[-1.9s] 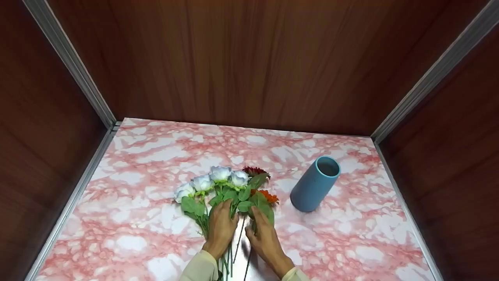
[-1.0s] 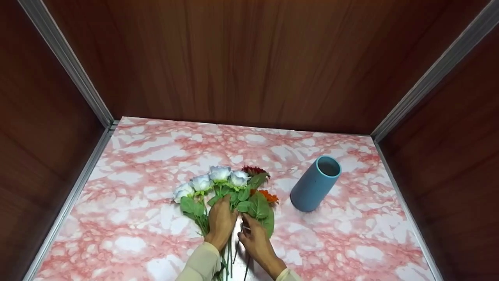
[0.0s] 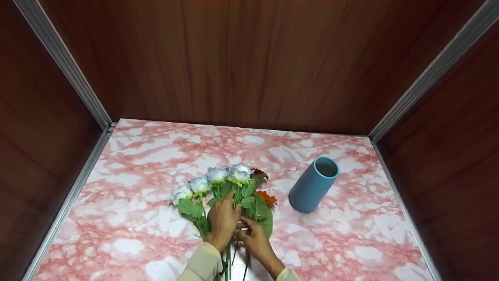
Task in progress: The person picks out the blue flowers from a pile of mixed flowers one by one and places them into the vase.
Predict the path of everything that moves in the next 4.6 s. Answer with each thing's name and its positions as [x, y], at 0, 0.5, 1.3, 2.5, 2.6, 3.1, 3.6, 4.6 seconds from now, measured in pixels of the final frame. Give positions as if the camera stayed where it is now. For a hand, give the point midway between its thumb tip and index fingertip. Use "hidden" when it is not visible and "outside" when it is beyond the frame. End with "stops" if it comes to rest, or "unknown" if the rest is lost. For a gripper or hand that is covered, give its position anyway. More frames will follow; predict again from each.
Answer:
pale blue rose: [239, 184] [242, 181] [250, 175] [264, 165] [266, 163] [270, 162] [275, 160] [312, 141]
left hand: [241, 194] [244, 192] [253, 185] [257, 183] [257, 184] [253, 185] [247, 187] [237, 194]
right hand: [239, 222] [238, 227] [244, 220] [258, 206] [261, 204] [264, 203] [268, 200] [294, 181]

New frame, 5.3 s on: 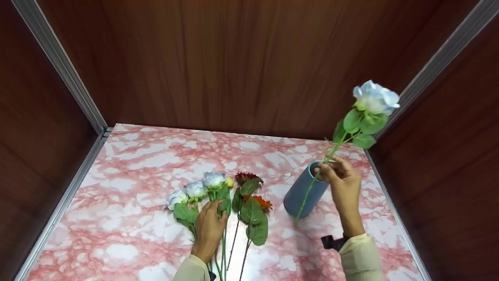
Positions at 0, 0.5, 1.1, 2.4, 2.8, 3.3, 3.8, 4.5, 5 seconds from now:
pale blue rose: [359, 122] [386, 113] [419, 102] [443, 104] [445, 104] [450, 104] [443, 107] [423, 116] [406, 119]
left hand: [228, 202] [226, 203] [223, 205] [220, 210] stops
right hand: [327, 159] [347, 146] [366, 138] [381, 133] [382, 131] [383, 130] [379, 132] [365, 139] [355, 145]

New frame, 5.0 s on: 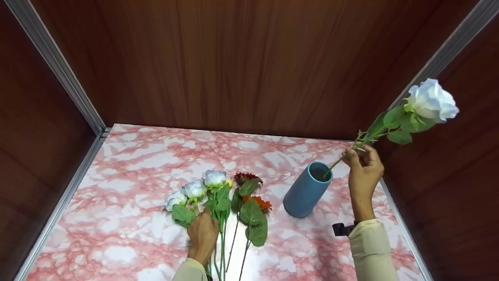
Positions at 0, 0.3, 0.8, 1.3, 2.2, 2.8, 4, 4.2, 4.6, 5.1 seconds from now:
pale blue rose: [407, 119] [401, 119] [390, 124] [381, 131] [373, 139] [377, 162] [350, 178] [346, 177] [339, 180] [339, 180]
pale blue rose: [214, 187] [214, 186] [217, 184] [219, 183] [221, 181] [221, 182] [224, 185] [226, 185] [230, 183] [236, 180]
left hand: [217, 214] [217, 213] [218, 215] [222, 212] [223, 212] [223, 213] [227, 214] [228, 214] [231, 212] [234, 210]
right hand: [355, 145] [351, 146] [345, 149] [339, 157] [336, 164] [333, 168] [333, 178] [332, 182] [329, 188] [317, 192]

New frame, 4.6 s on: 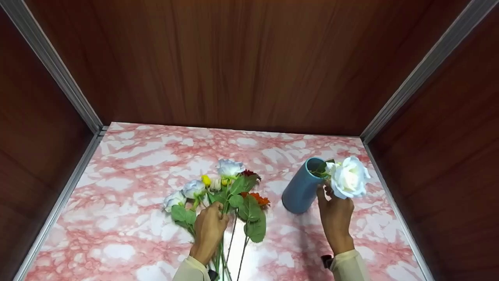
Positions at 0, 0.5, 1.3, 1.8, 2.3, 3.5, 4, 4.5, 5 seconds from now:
pale blue rose: [228, 180] [234, 177] [240, 174] [246, 174] [247, 174] [258, 174] stops
left hand: [229, 209] [232, 207] [237, 201] [238, 201] [237, 202] [246, 203] [249, 203] [251, 205] [252, 206]
right hand: [326, 184] [315, 188] [293, 184] [270, 183] [264, 185] [262, 182] stops

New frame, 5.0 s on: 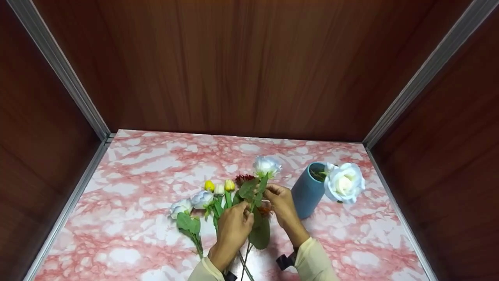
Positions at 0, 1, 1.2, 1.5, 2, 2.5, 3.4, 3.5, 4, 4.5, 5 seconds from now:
pale blue rose: [264, 179] [270, 175] [272, 173] [274, 171] [288, 163] [302, 157] [325, 148] [329, 146] [352, 140] [362, 139] [371, 137]
left hand: [255, 211] [260, 207] [261, 206] [262, 205] [257, 205] [253, 207] [249, 213] [248, 213] [248, 215] [246, 219] [246, 223]
right hand: [262, 186] [269, 180] [271, 179] [274, 175] [289, 168] [299, 162] [323, 152] [328, 150] [345, 140] [356, 136] [364, 134]

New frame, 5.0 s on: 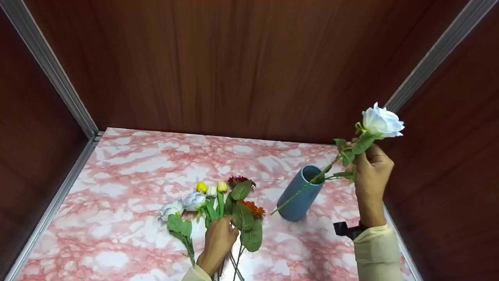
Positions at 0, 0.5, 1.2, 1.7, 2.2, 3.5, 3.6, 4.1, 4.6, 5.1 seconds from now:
pale blue rose: [365, 141] [380, 142] [401, 144] [420, 146] [438, 147] [432, 143] [426, 143] [398, 142] [375, 149] [355, 154]
left hand: [239, 225] [238, 225] [238, 225] [238, 226] [238, 227] [239, 227] [238, 228] [238, 229] [235, 231] [232, 234]
right hand: [358, 139] [373, 140] [391, 140] [409, 140] [424, 141] [421, 140] [415, 141] [390, 147] unknown

